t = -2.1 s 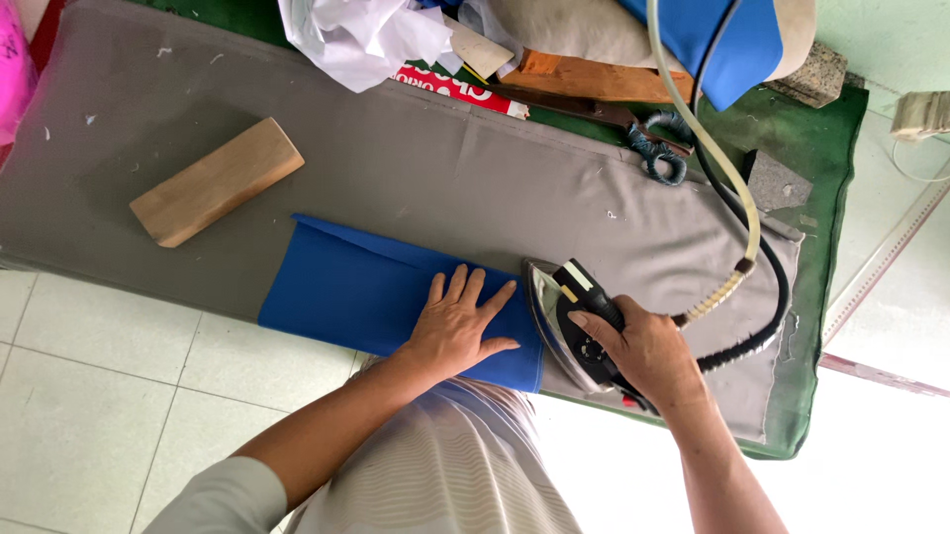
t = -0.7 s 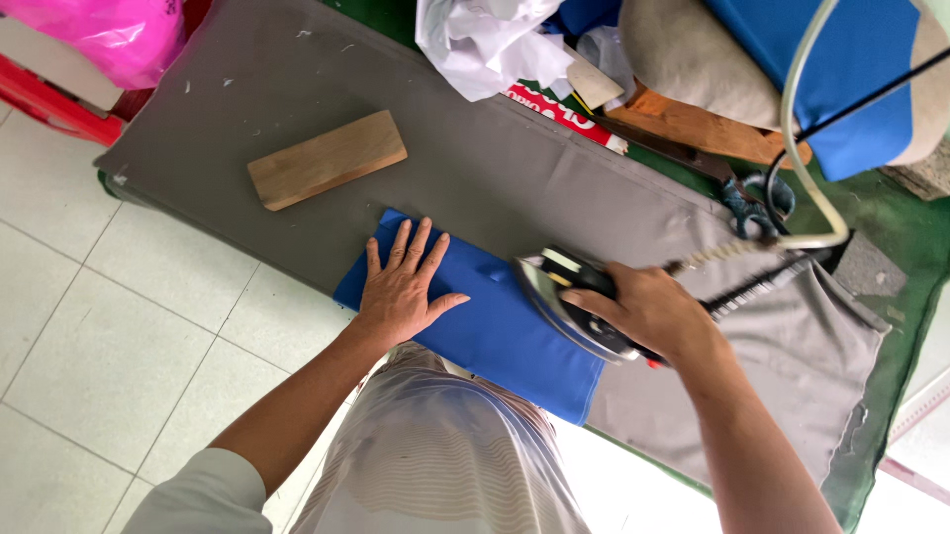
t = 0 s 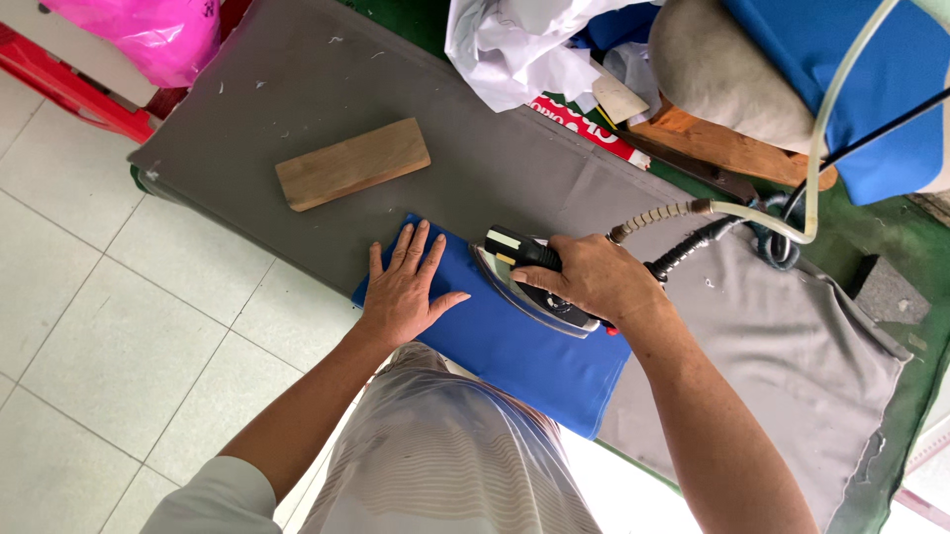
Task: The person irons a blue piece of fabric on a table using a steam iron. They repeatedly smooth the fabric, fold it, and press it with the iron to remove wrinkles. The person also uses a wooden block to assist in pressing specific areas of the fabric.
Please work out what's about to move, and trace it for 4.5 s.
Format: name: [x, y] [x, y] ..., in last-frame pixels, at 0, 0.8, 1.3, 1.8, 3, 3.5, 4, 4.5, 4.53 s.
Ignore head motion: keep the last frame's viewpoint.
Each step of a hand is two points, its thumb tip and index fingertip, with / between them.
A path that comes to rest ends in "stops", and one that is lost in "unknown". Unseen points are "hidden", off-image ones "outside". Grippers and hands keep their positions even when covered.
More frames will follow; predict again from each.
black steam iron: [537, 285] [398, 217] [392, 225] [340, 188] [365, 225] [351, 204] [457, 267] [632, 332] [636, 334]
blue fabric sleeve piece: [490, 334] [504, 329] [509, 330] [496, 330] [503, 335] [495, 336] [504, 335] stops
left hand: [466, 293]/[442, 238] [449, 291]/[420, 245] [448, 290]/[418, 245] [433, 302]/[400, 251] [444, 301]/[409, 249] [441, 302]/[407, 254] [452, 279]/[439, 228] stops
right hand: [518, 273]/[554, 273] [459, 243]/[496, 237] [462, 242]/[501, 238] [405, 220]/[447, 214] [436, 232]/[482, 235] [401, 226]/[446, 222] [500, 274]/[540, 278] [611, 329]/[647, 340] [617, 331]/[653, 343]

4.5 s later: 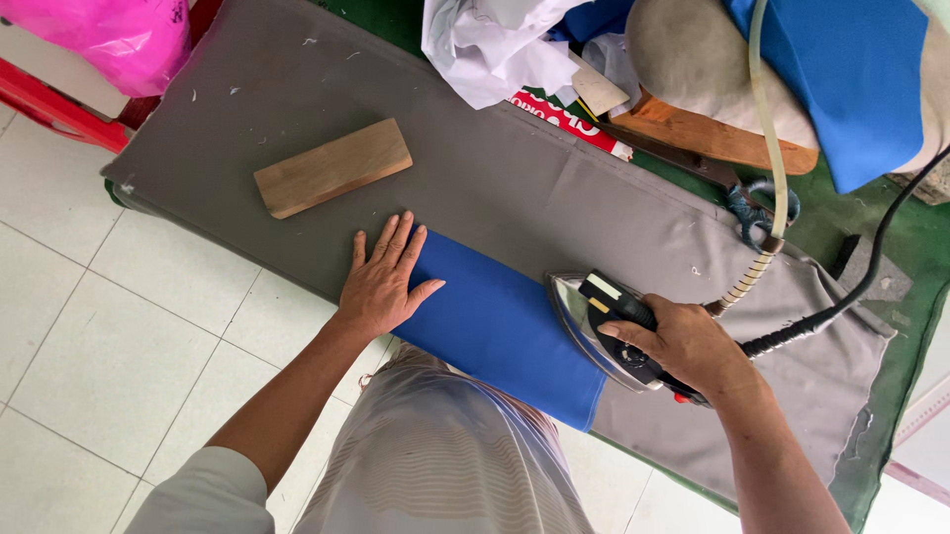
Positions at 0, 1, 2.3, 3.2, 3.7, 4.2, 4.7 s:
black steam iron: [613, 332] [848, 419] [848, 419] [848, 419] [848, 419] [791, 430] [531, 334]
blue fabric sleeve piece: [493, 329] [477, 317] [570, 193] [532, 229] [528, 230] [530, 229] [533, 215]
left hand: [441, 283]/[424, 229] [411, 231]/[417, 214] [409, 177]/[424, 175] [467, 353]/[479, 299] [533, 339]/[546, 297] [514, 271]/[514, 226] [443, 302]/[437, 241]
right hand: [604, 324]/[640, 333] [756, 357]/[803, 349] [725, 337]/[724, 333] [549, 367]/[579, 328] [768, 351]/[831, 352] [743, 363]/[742, 396] [502, 317]/[539, 329]

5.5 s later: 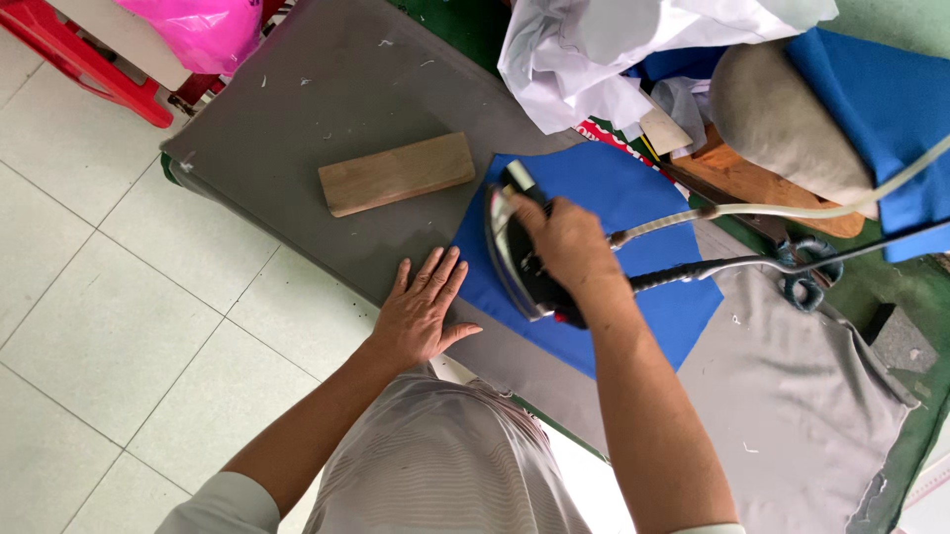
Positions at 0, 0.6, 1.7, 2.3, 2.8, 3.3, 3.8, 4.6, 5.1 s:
black steam iron: [531, 252] [516, 239] [620, 364] [709, 421] [764, 468] [841, 493] [919, 430] stops
wooden block: [396, 174] [396, 174] [438, 263] [529, 325] [589, 359] [644, 387] [645, 386] [395, 248] [356, 186]
left hand: [479, 334]/[465, 266] [469, 333]/[450, 267] [441, 297]/[471, 253] [520, 360]/[557, 319] [578, 391]/[615, 349] [632, 417]/[667, 376] [629, 418]/[669, 374] [400, 278]/[417, 223] [500, 348]/[510, 306]
right hand: [506, 201]/[540, 228] [500, 189]/[531, 231] [565, 361]/[591, 373] [657, 399]/[669, 415] [713, 436]/[719, 463] [827, 432]/[794, 466] outside/[931, 408] [672, 401]/[672, 400] [657, 388]/[663, 399]

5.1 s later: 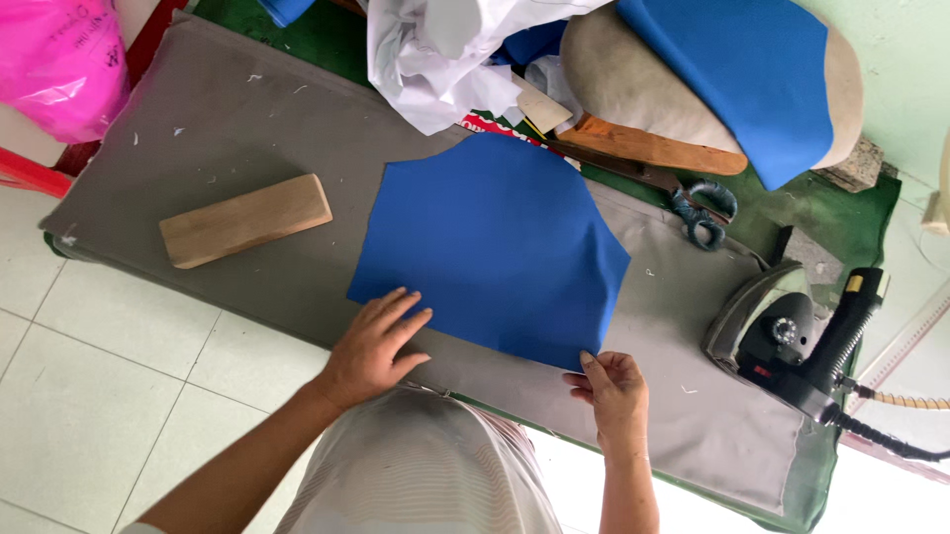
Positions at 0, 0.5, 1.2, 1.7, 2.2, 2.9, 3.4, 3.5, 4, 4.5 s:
blue fabric sleeve piece: [493, 249] [503, 252] [524, 285] [594, 255] [760, 67] stops
blue fabric panel: [285, 9] [285, 9] [285, 9] [285, 9] outside [382, 267] [519, 297] [523, 296] [515, 294] [517, 290]
left hand: [427, 351]/[427, 309] [388, 300]/[396, 296] [497, 245]/[501, 244] [473, 262]/[485, 254] [345, 10]/outside [389, 155]/[381, 175] [450, 329]/[444, 302] [493, 348]/[498, 329] [353, 265]/[345, 278] [401, 332]/[375, 283]
right hand: [586, 355]/[595, 363] [609, 384]/[619, 363] [597, 283]/[601, 282] [679, 206]/[685, 169] [780, 177]/[821, 157] [521, 308]/[501, 301] [594, 312]/[582, 315] [584, 337]/[573, 337] [540, 354]/[559, 351] [503, 325]/[514, 342]

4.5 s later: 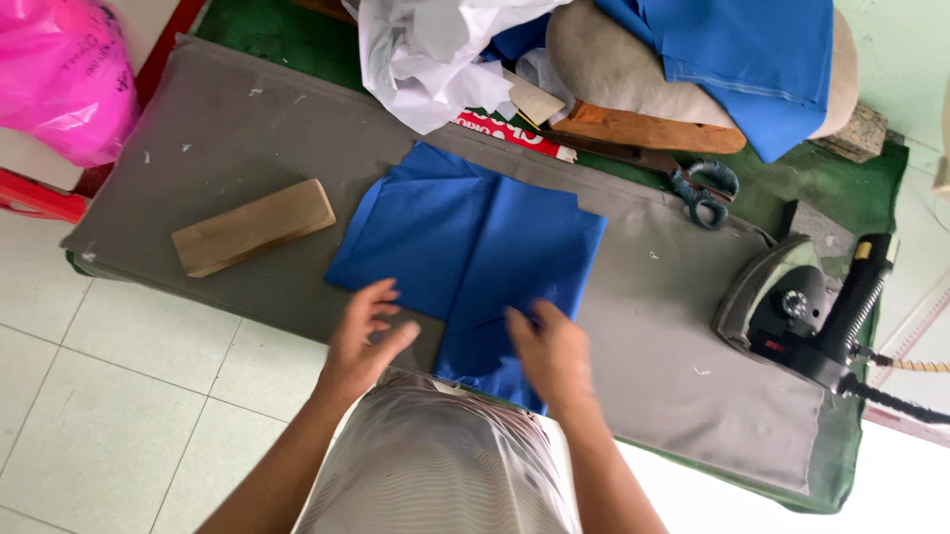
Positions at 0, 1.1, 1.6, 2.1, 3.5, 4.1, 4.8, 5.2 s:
blue fabric panel: [520, 282] [623, 324] [621, 309] [655, 302] outside [751, 44] stops
blue fabric panel with chalk lines: [408, 237] [446, 269] [300, 229] hidden [321, 210] [393, 251] [667, 287] [637, 368]
left hand: [408, 329]/[380, 283] [346, 293]/[320, 266] [169, 181]/[122, 136] unknown
right hand: [507, 317]/[520, 334] [697, 359]/[709, 370] [697, 362]/[696, 363] [946, 400]/outside [855, 1]/outside [523, 358]/[507, 287] [884, 305]/[888, 282] unknown

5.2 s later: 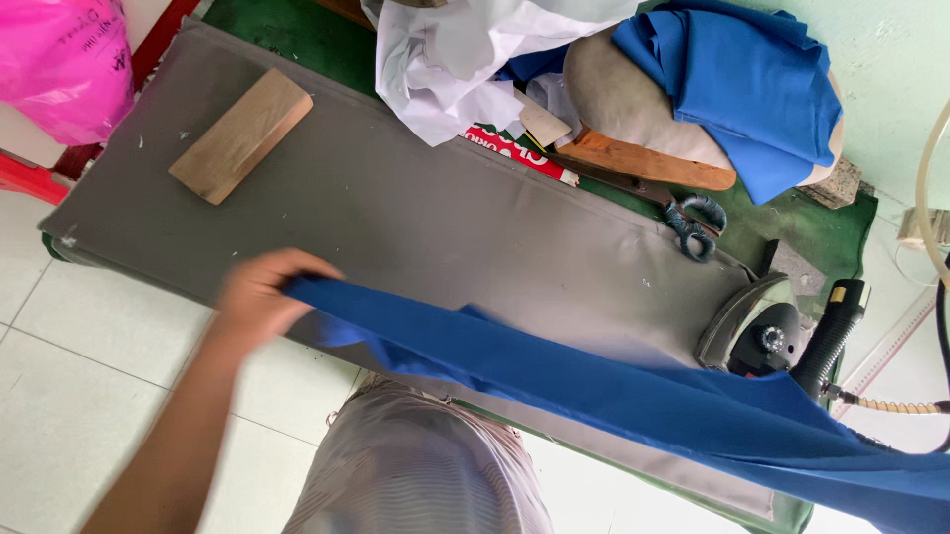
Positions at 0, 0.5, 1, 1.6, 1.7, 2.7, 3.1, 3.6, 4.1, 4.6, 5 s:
blue fabric panel with chalk lines: [623, 393] [474, 326] [471, 326] [453, 356] [452, 353] [408, 168] [385, 69] stops
blue fabric panel with chalk lines: hidden hidden hidden [571, 349] [580, 334] [316, 384] [376, 365] [487, 404] [452, 317] [464, 344] [458, 344]
left hand: [335, 302]/[338, 277] [325, 202]/[312, 195] [440, 293]/[435, 286] [423, 359]/[432, 334] [409, 369]/[401, 373] [433, 444]/[417, 429] [453, 432]/[465, 410] [284, 328]/[277, 314] [266, 232]/[233, 206] [258, 305]/[237, 310] [250, 308]/[216, 293]

